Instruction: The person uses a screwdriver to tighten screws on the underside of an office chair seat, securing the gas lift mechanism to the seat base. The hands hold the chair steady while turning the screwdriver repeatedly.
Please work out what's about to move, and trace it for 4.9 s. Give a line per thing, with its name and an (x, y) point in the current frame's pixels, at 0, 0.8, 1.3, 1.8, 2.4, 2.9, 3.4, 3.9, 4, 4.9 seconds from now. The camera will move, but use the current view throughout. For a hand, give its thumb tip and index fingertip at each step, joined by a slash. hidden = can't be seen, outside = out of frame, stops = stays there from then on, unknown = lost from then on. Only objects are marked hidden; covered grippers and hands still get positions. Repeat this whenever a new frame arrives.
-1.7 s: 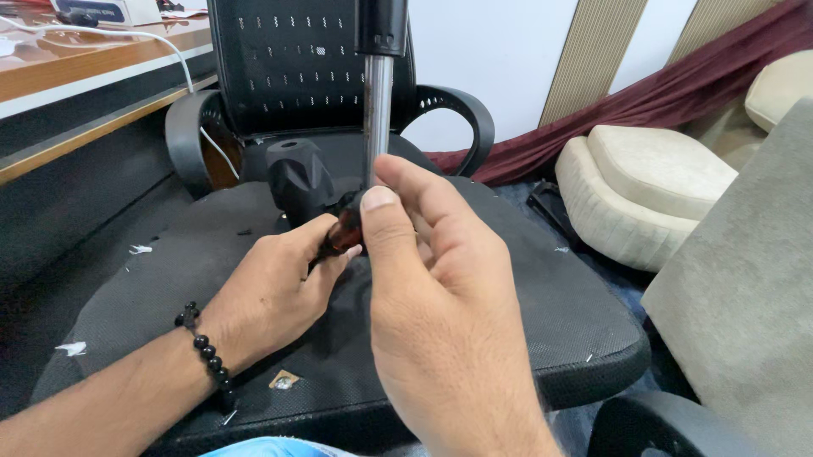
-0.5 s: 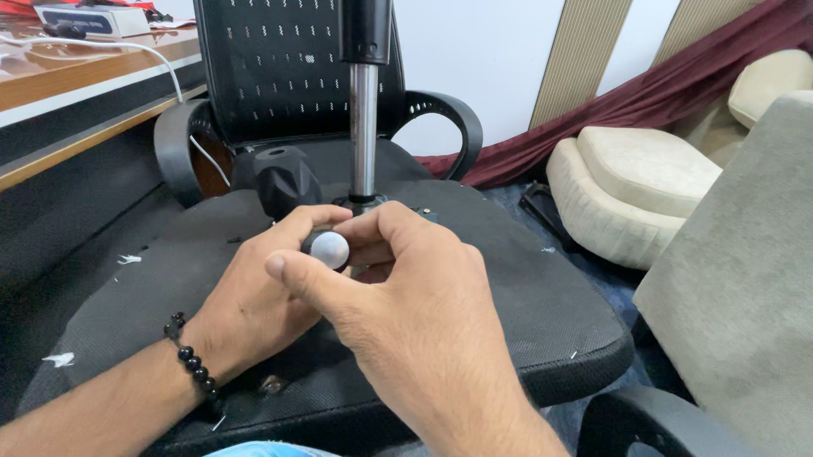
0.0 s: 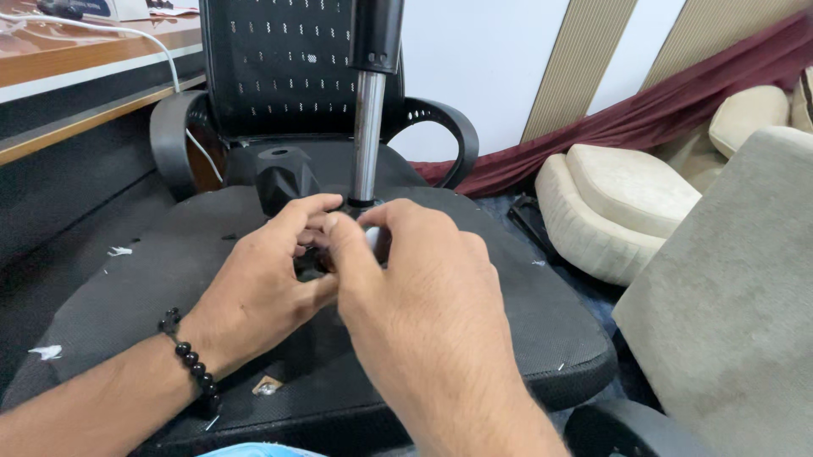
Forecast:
red and black screwdriver with silver cap: (363, 248) (365, 246) (368, 249) (360, 249) (377, 248) (353, 261) (348, 263) (344, 271) (358, 263) (316, 269)
left hand: (356, 279)/(341, 197) (339, 271)/(332, 244) (354, 270)/(355, 240) (350, 267)/(353, 250) (355, 277)/(365, 238) (357, 282)/(359, 256) (357, 284)/(345, 271) (359, 286)/(348, 273) (353, 283)/(340, 286) (349, 281)/(350, 259)
right hand: (346, 231)/(364, 258) (326, 248)/(371, 235) (338, 249)/(376, 258) (336, 245)/(368, 247) (360, 243)/(397, 238) (367, 243)/(413, 278) (359, 244)/(399, 314) (354, 254)/(401, 314) (333, 256)/(390, 263) (298, 286)/(331, 275)

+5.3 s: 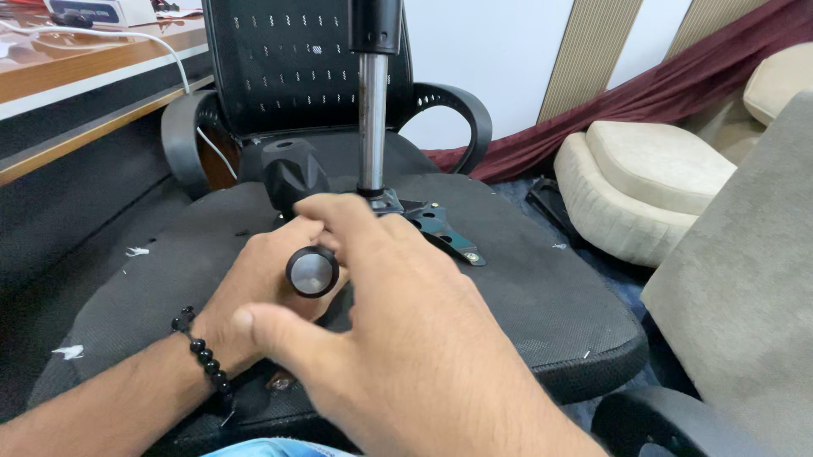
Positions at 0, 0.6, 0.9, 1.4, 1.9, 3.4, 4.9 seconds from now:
red and black screwdriver with silver cap: (313, 269) (346, 252) (349, 248) (364, 246) (355, 250) (357, 255) (345, 253)
left hand: (353, 264)/(348, 249) (354, 265)/(349, 220) (353, 266)/(344, 270) (356, 263)/(346, 271) (351, 280)/(336, 272) (368, 268)/(347, 266) (367, 278)/(357, 267)
right hand: (258, 292)/(319, 225) (305, 256)/(345, 243) (337, 266)/(349, 259) (342, 234)/(390, 291) (355, 223)/(399, 307) (373, 236)/(419, 275) (323, 269)/(378, 288)

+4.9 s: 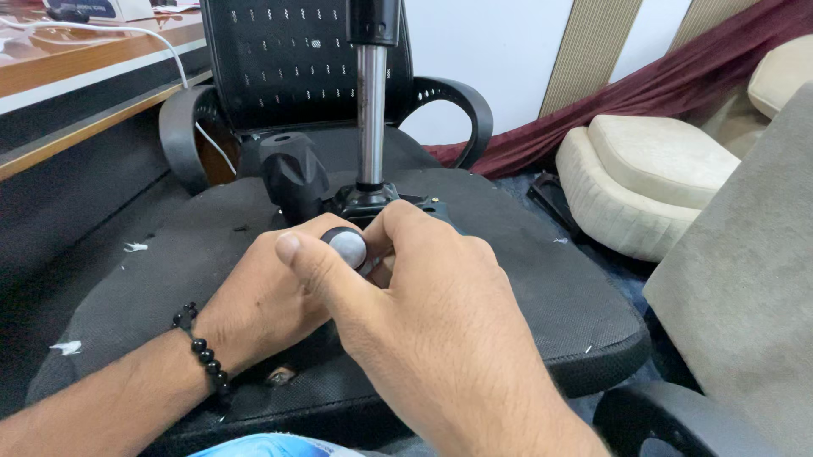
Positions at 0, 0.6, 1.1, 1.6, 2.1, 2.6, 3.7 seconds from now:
red and black screwdriver with silver cap: (342, 249) (336, 273) (351, 261) (352, 251) (351, 243) (312, 268) (307, 273)
left hand: (364, 275)/(354, 263) (361, 284)/(363, 251) (363, 276)/(359, 241) (363, 270)/(355, 248) (362, 267)/(368, 243) (356, 284)/(369, 254) (355, 280)/(358, 258)
right hand: (318, 265)/(374, 285) (265, 277)/(343, 264) (286, 260)/(352, 244) (340, 204)/(386, 315) (335, 241)/(386, 278) (268, 284)/(319, 276) (268, 297)/(323, 264)

